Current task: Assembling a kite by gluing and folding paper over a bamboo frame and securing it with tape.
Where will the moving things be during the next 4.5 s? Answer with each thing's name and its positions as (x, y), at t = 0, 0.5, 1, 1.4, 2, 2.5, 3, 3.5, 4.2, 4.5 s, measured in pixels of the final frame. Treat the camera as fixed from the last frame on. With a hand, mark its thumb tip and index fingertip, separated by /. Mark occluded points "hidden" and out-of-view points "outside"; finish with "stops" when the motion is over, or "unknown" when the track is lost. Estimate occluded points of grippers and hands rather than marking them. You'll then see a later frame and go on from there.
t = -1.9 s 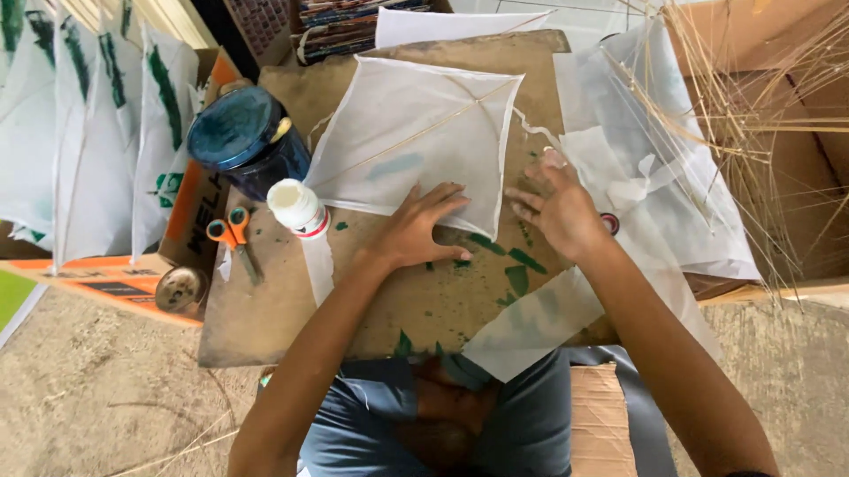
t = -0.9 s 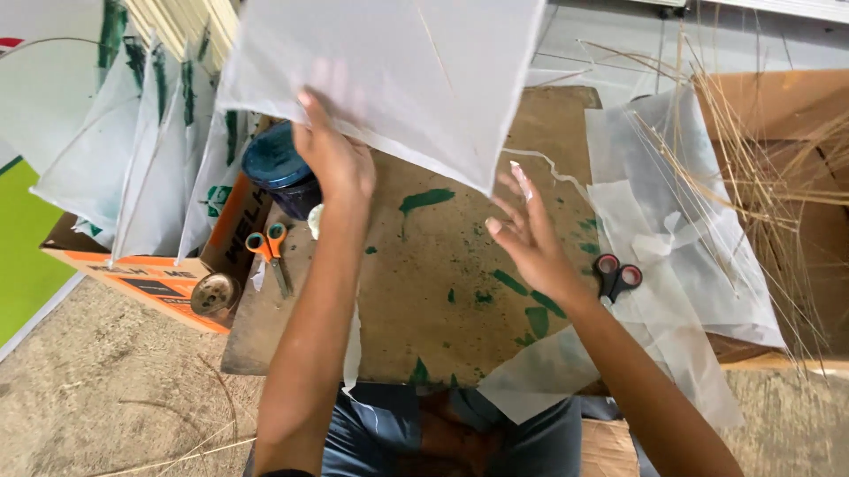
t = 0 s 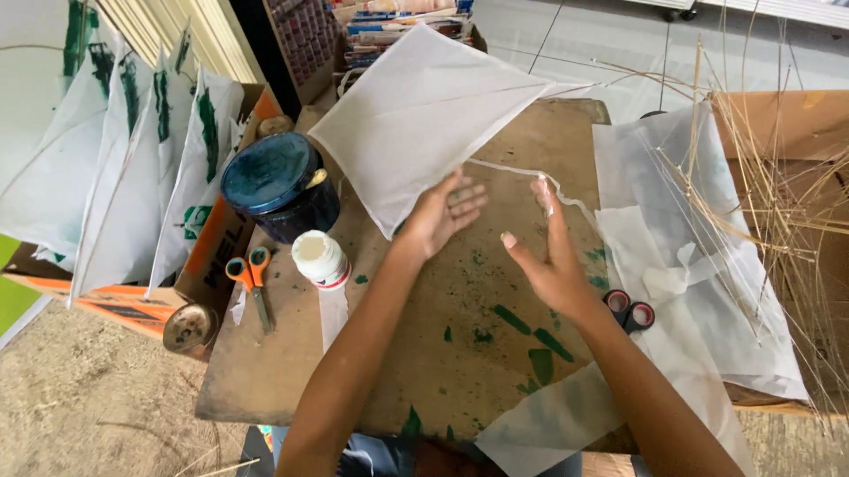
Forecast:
white paper kite with bamboo frame: (414, 113) (413, 110) (399, 106) (394, 100) (367, 72) (370, 91) stops
left hand: (460, 163)/(471, 178) (453, 205)/(446, 185) (433, 192)/(424, 178) (421, 178)/(394, 158) (404, 143)/(380, 136) (457, 214)/(459, 200) (484, 236)/(489, 220) (586, 295)/(585, 275) (656, 373)/(674, 348) (644, 348)/(655, 324)
right hand: (501, 236)/(541, 177) (510, 238)/(540, 187) (508, 240)/(532, 191) (505, 243)/(529, 193) (504, 242)/(525, 193) (496, 248)/(509, 204) (527, 275)/(541, 228) (628, 353)/(635, 312) (717, 442)/(729, 403) (697, 441)/(716, 405)

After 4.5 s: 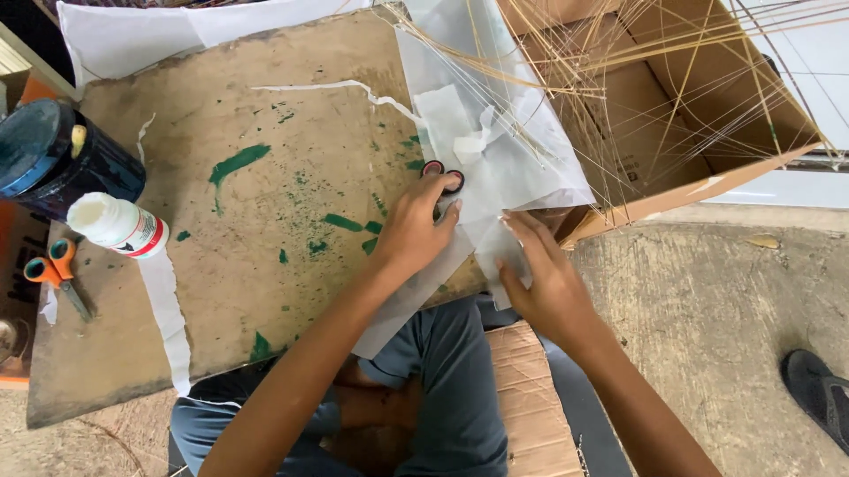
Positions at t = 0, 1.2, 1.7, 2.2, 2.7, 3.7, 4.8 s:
large translucent white paper sheet: (488, 103) (490, 106) (495, 116) (489, 120) (488, 125) (467, 138) (397, 129)
wide translucent paper strip: (414, 294) (414, 294) (414, 298) (352, 299) (301, 337) (282, 314) (222, 358)
short translucent paper strip: (497, 258) (498, 259) (495, 239) (367, 227) (315, 285) (322, 284) (230, 318)
left hand: (456, 203)/(459, 178) (504, 193)/(521, 192) (478, 158)/(498, 156) (388, 133)/(392, 121) (413, 162)/(421, 153) (340, 183)/(346, 159) (275, 239)/(252, 183)
right hand: (500, 260)/(499, 220) (561, 224)/(560, 191) (545, 221)/(563, 182) (493, 194)/(519, 151) (440, 185)/(449, 136) (403, 240)/(378, 167) (387, 136)/(361, 58)

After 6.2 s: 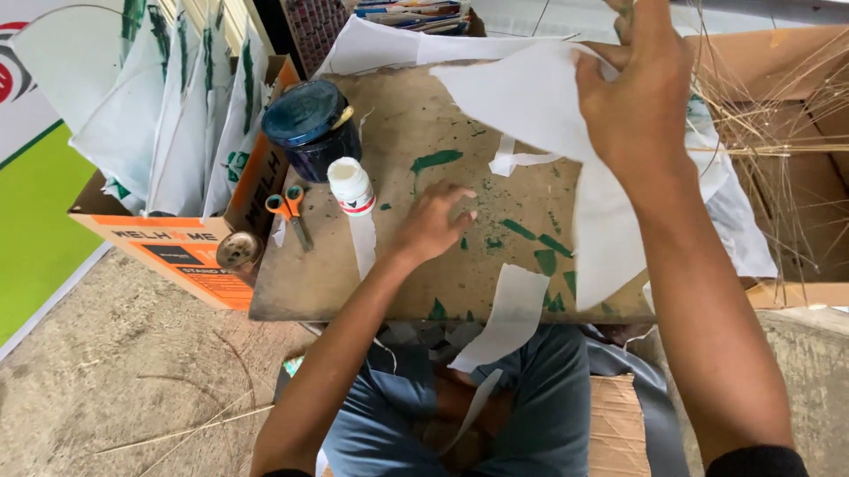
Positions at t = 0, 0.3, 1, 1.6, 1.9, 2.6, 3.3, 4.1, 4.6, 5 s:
large translucent white paper sheet: (577, 139) (583, 104) (514, 55) (440, 175) (472, 195) (487, 179) (506, 170) (516, 168) (506, 162) (513, 165)
long torn white paper strip: (363, 246) (363, 246) (363, 246) (363, 246) (363, 246) (363, 246) (363, 246) (363, 246) (363, 246) (366, 275)
left hand: (474, 211)/(475, 195) (481, 183)/(479, 169) (366, 99)/(361, 80) (358, 102)/(350, 94) (401, 141)/(387, 92) (441, 175)/(434, 130) (484, 198)/(470, 160) (429, 154)/(420, 134) (393, 158)/(390, 139) (371, 200)/(374, 176)
right hand: (583, 52)/outside (610, 6)/outside (544, 7)/outside (467, 300)/(432, 196) (485, 201)/(489, 140) (496, 217)/(505, 167) (511, 201)/(516, 154) (509, 227)/(503, 175) (507, 234)/(504, 181) (513, 228)/(515, 174)

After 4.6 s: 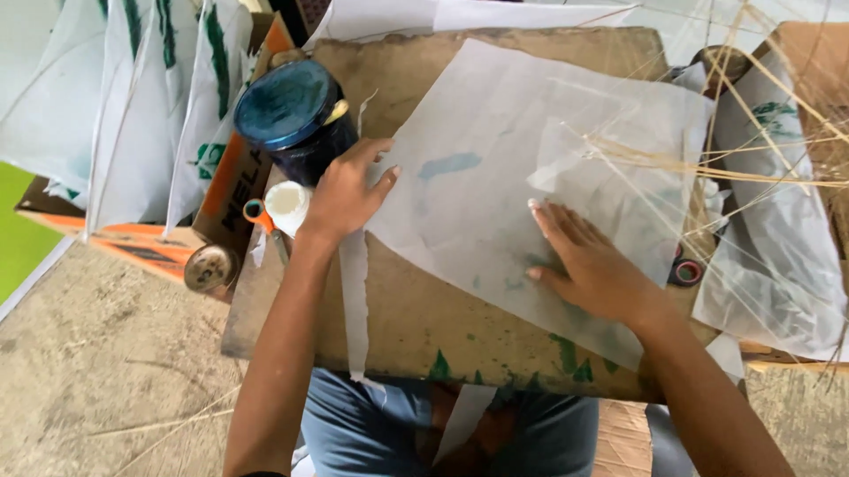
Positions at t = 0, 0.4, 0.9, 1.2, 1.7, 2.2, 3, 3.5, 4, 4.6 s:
large translucent white paper sheet: (537, 186) (545, 190) (554, 202) (542, 198) (513, 222) (507, 237) (459, 220) (452, 206) stops
long torn white paper strip: (354, 302) (356, 314) (371, 424) (371, 424) hidden hidden hidden hidden hidden hidden
small crumpled white paper scrap: (547, 172) (547, 172) (547, 172) (547, 172) (547, 172) (547, 172) (547, 172) (547, 172) (547, 172) (583, 147)
left hand: (395, 169)/(392, 144) (367, 216)/(372, 185) (372, 232)/(371, 197) (487, 225)/(463, 177) (459, 255)/(437, 197) (508, 269)/(493, 203) (440, 212)/(445, 187) (423, 206)/(417, 177) (416, 205)/(412, 176) (540, 207)/(534, 162)
right hand: (529, 276)/(532, 208) (537, 268)/(547, 200) (525, 270)/(522, 200) (529, 260)/(526, 201) (545, 253)/(540, 200) (550, 246)/(559, 187) (603, 216)/(603, 155) (571, 157)/(585, 112) (565, 164)/(578, 100) (585, 150)/(598, 136)

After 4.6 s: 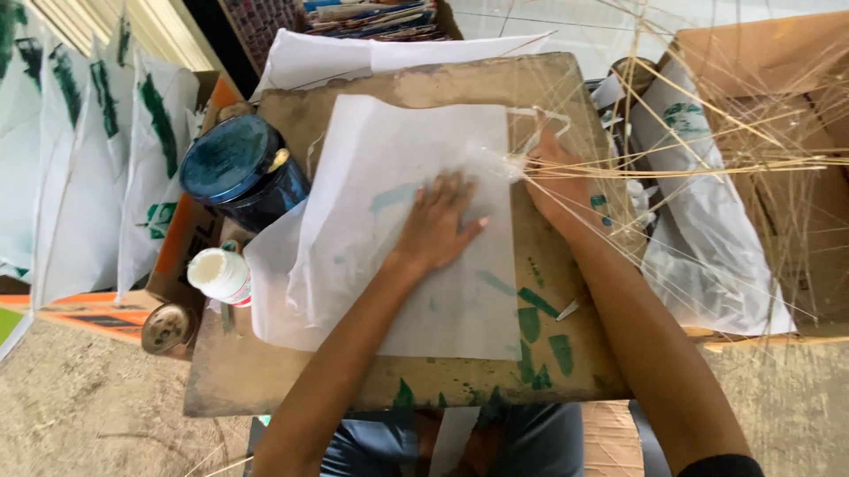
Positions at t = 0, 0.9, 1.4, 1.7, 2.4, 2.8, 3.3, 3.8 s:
large translucent white paper sheet: (405, 232) (397, 228) (404, 235) (419, 249) (445, 251) (445, 252) (450, 254) (442, 255)
small crumpled white paper scrap: (511, 164) (593, 141) (582, 146) (582, 146) hidden hidden hidden hidden
left hand: (485, 224)/(474, 183) (468, 207)/(448, 179) (437, 207)/(419, 177) (461, 251)/(448, 209) (438, 265)/(426, 223) (435, 256)/(424, 211) (402, 243)/(385, 204) (397, 245)/(377, 204)
right hand: (520, 166)/(529, 151) (538, 200)/(542, 144) (505, 195)/(505, 167) (518, 184)/(534, 187) (514, 209)/(514, 170) (493, 210)/(488, 180) (469, 230)/(472, 179) (461, 250)/(455, 202)

